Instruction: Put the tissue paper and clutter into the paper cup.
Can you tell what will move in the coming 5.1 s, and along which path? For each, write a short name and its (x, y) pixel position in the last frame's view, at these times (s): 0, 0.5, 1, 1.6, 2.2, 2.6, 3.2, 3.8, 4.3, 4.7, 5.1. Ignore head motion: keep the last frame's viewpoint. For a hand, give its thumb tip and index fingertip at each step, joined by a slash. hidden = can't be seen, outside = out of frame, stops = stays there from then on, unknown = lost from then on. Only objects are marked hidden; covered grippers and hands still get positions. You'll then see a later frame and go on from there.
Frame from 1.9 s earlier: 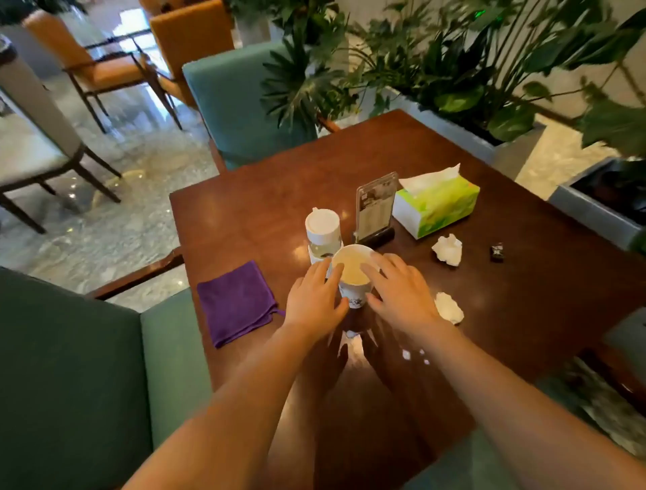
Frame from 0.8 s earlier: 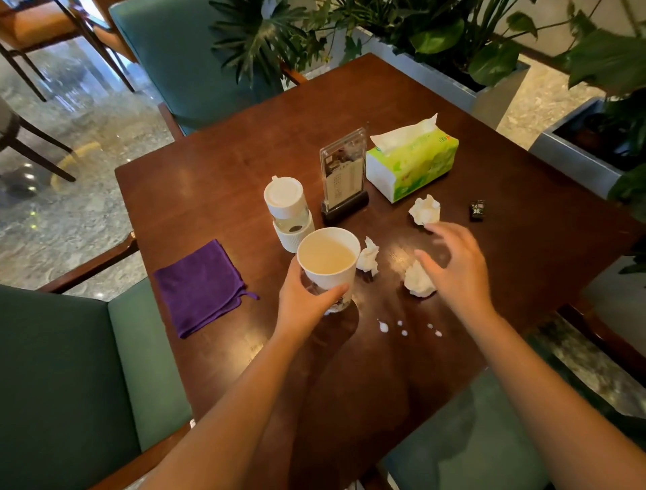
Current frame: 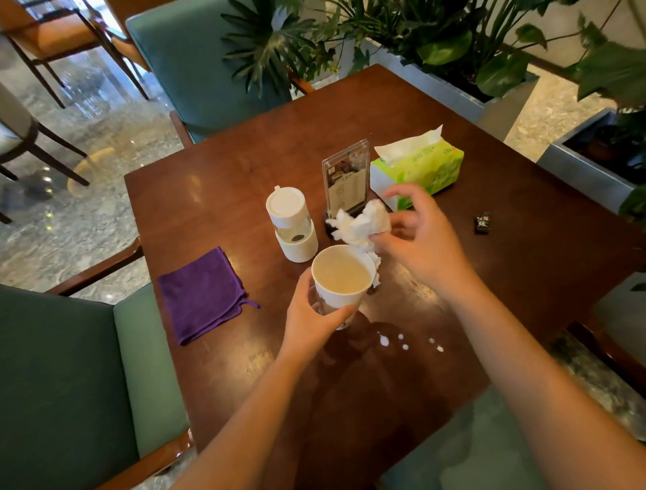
white paper cup: (342, 282) (333, 273) (321, 275) (309, 271) (342, 258) (358, 252) (377, 240) (402, 240) (397, 237) (408, 236) (405, 235)
crumpled white tissue: (360, 224) (331, 277) (317, 279) (306, 276) hidden hidden hidden hidden hidden hidden hidden
crumpled white tissue: (376, 270) (369, 268) (365, 267) (363, 275) (345, 248) (360, 248) (378, 238) hidden hidden hidden hidden
crumpled white tissue: (428, 223) (428, 223) (428, 223) (428, 223) (428, 223) (428, 223) (430, 229) (415, 213) (402, 230) stops
left hand: (355, 305)/(328, 261) (350, 299)/(321, 257) (336, 301)/(301, 260) (325, 297)/(289, 257) (362, 281)/(335, 239) (371, 277)/(344, 235) (389, 266)/(364, 225) (415, 261)/(392, 217) stops
right hand: (362, 244)/(369, 209) (338, 260)/(334, 258) (368, 277)/(363, 258) (368, 274)/(371, 274) (353, 255)/(349, 245) (412, 238)/(413, 215) (438, 239)/(432, 233) (433, 216)/(424, 209) (424, 243)/(401, 228) (480, 235)/(484, 212) (487, 238)/(476, 230)

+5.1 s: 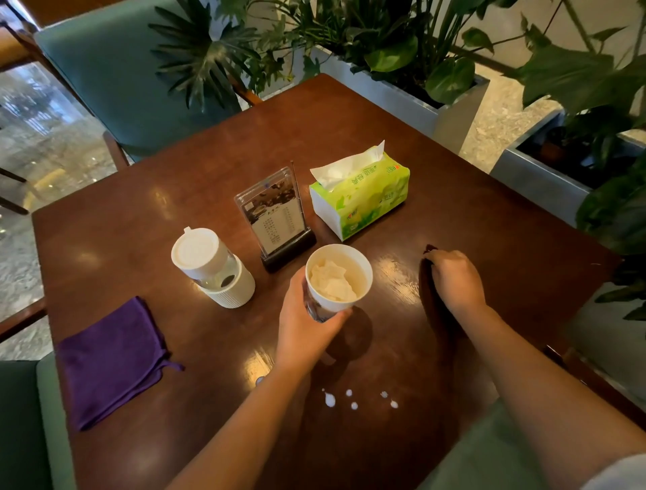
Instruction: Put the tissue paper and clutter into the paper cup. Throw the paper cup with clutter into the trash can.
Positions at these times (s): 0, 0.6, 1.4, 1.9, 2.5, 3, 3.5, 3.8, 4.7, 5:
white paper cup: (336, 281) (298, 310) outside outside outside outside outside outside hidden hidden
crumpled white tissue: (332, 280) (293, 304) outside outside outside outside hidden hidden hidden hidden
small black wrapper: (429, 251) (310, 287) outside outside outside outside hidden hidden hidden hidden
left hand: (354, 310)/(322, 262) (320, 338)/(280, 283) outside outside outside outside outside outside (181, 396)/(180, 354) (249, 339)/(259, 308)
right hand: (440, 264)/(429, 255) (339, 277)/(317, 266) outside outside outside outside outside outside (230, 362)/(227, 311) (228, 291)/(218, 248)

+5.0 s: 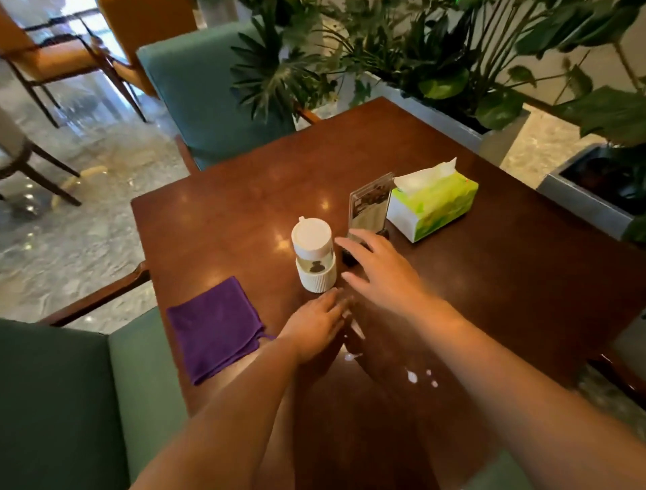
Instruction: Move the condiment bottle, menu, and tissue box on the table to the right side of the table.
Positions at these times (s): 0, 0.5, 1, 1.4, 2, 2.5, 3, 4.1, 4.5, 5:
white and clear condiment bottle: (314, 255) (315, 254) (351, 245) (471, 256) (518, 243) (512, 242) (533, 232) stops
acrylic menu stand: (369, 210) (369, 210) (369, 210) (369, 210) (369, 210) (369, 210) (369, 210) (442, 218) (525, 271) (563, 279)
left hand: (343, 317)/(350, 292) (351, 325)/(359, 299) (353, 324)/(360, 298) (354, 325)/(359, 297) (355, 325)/(358, 298) (354, 324)/(360, 296) (399, 307)/(410, 281) (400, 309)/(414, 281) (410, 313)/(415, 281) (413, 313)/(415, 283)
right hand: (345, 269)/(339, 233) (315, 265)/(306, 232) (348, 258)/(354, 227) (468, 259)/(478, 229) (513, 239)/(530, 213) (522, 238)/(533, 213) (434, 242)/(443, 207) (498, 206)/(500, 195) (592, 256)/(595, 246) (619, 265)/(621, 254)

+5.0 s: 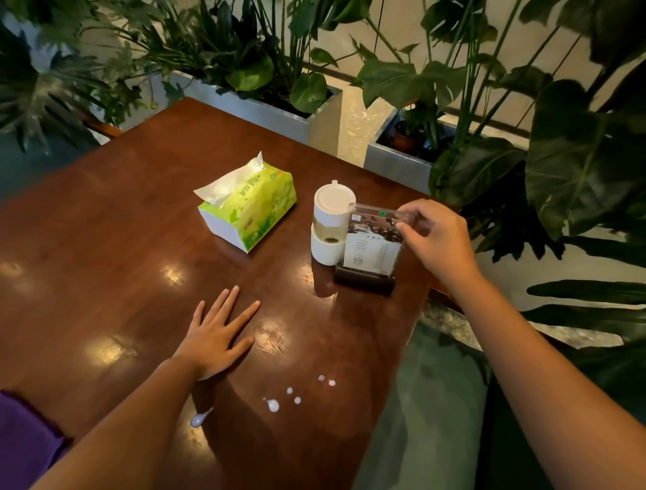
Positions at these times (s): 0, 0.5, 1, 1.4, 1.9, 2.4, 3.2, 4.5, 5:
green tissue box: (248, 205) (248, 205) (248, 205) (248, 205) (237, 181) (376, 155) (388, 199) (383, 189) (383, 189)
left hand: (253, 336)/(255, 298) (254, 335)/(255, 297) (260, 325)/(263, 290) (262, 324)/(265, 289) (267, 322)/(268, 286) (295, 321)/(291, 280) (299, 320)/(291, 279) (105, 418)/(88, 422) outside
right hand: (399, 224)/(396, 215) (402, 232)/(403, 215) (288, 258)/(283, 232) (234, 241)/(224, 202) (241, 194)/(234, 176) (392, 170)/(399, 151) (404, 249)/(392, 226) (169, 385)/(174, 366) outside

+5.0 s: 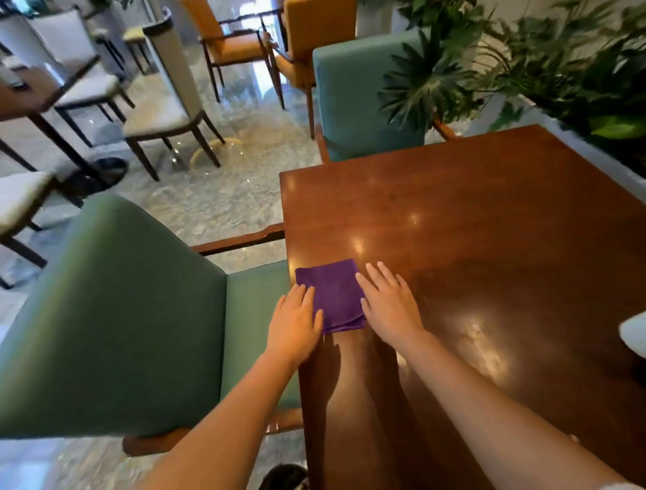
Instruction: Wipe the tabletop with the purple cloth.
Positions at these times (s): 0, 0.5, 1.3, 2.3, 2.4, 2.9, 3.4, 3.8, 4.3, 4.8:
purple cloth: (333, 295) (329, 297) (464, 336) (576, 427) (577, 426) (572, 419) (527, 396) (488, 372) (544, 417) (419, 449)
left hand: (321, 305)/(311, 282) (324, 306)/(322, 290) (462, 328)/(468, 317) (554, 440)/(572, 410) (557, 443)/(574, 410) (401, 348)/(403, 318) stops
right hand: (362, 293)/(358, 267) (339, 298)/(334, 282) (488, 334)/(486, 326) (575, 444)/(599, 415) (572, 442)/(598, 409) (535, 419)/(540, 381) (503, 383)/(515, 354) (453, 358)/(477, 332) (507, 395)/(529, 367) (389, 460)/(393, 406)

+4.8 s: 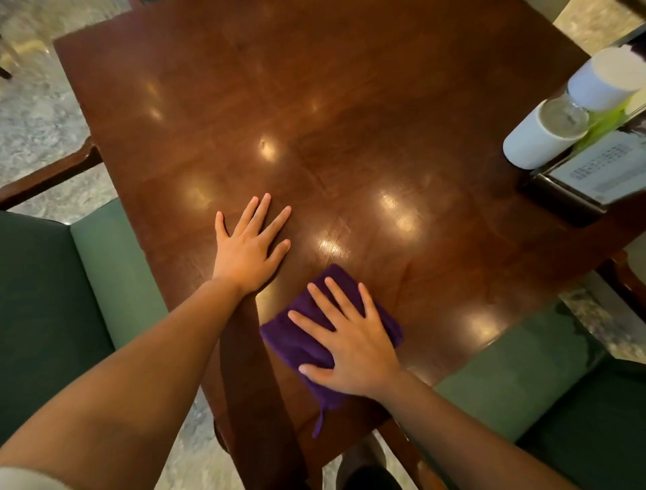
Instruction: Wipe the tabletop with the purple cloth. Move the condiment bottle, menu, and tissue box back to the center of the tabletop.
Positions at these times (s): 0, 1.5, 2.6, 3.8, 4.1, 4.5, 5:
white and clear condiment bottle: (567, 110) (567, 110) (567, 110) (567, 110) (567, 110) (567, 110) (550, 127)
purple cloth: (329, 337) (287, 348) (189, 212) (177, 212) stops
left hand: (286, 238)/(286, 206) (269, 366)/(268, 341) (159, 204)/(160, 183) (239, 177)/(230, 179) (368, 156)/(360, 141) (415, 215)/(403, 182) (414, 222)/(403, 182)
right hand: (301, 360)/(293, 306) (307, 359)/(294, 347) (183, 188)/(182, 185) (266, 162)/(266, 146) (414, 148)/(418, 131) (533, 110)/(545, 83) (575, 90)/(585, 46)

